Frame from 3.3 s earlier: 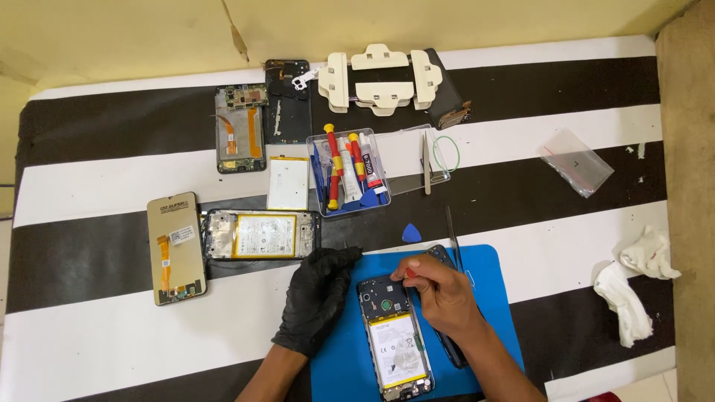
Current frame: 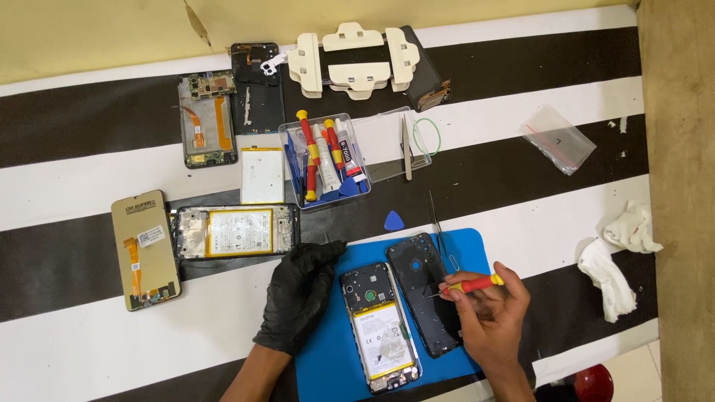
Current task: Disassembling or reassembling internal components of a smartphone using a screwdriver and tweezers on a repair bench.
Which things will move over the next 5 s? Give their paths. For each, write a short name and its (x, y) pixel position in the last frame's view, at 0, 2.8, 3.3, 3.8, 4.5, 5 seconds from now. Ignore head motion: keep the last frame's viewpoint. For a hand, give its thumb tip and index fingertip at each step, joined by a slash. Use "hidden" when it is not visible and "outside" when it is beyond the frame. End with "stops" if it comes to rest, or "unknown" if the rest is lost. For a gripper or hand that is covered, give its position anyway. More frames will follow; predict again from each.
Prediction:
red and yellow screwdriver: (470, 285) (458, 257) stops
metal tweezers: (437, 222) (472, 310) (475, 307) (471, 306) (471, 302) (440, 258)
right hand: (454, 296)/(491, 263) (457, 317)/(458, 306) (456, 312)/(462, 302) (454, 312)/(459, 301) (456, 309)/(462, 300) (432, 264)/(435, 258)

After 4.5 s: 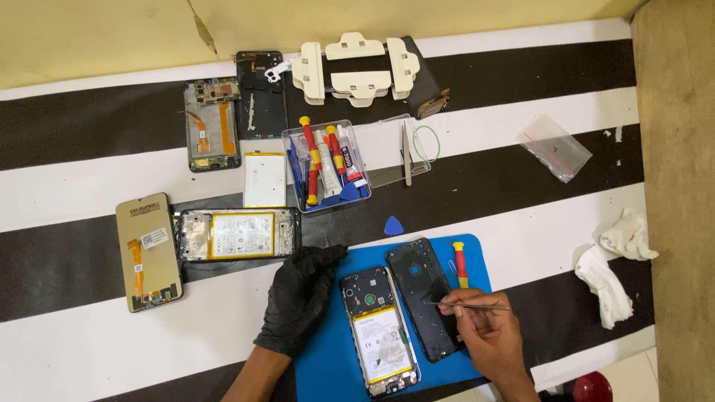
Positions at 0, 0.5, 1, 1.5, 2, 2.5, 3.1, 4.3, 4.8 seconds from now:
metal tweezers: (470, 306) (440, 262) (406, 242) (405, 241) (405, 242) (406, 242) (417, 240) (468, 243) (468, 243)
right hand: (455, 314)/(461, 304) (431, 268)/(435, 262) (397, 248)/(400, 241) (395, 249)/(398, 241) (395, 250)/(398, 242) (396, 250)/(399, 242) (410, 250)/(410, 241) (452, 283)/(464, 271) (466, 269)/(472, 257)

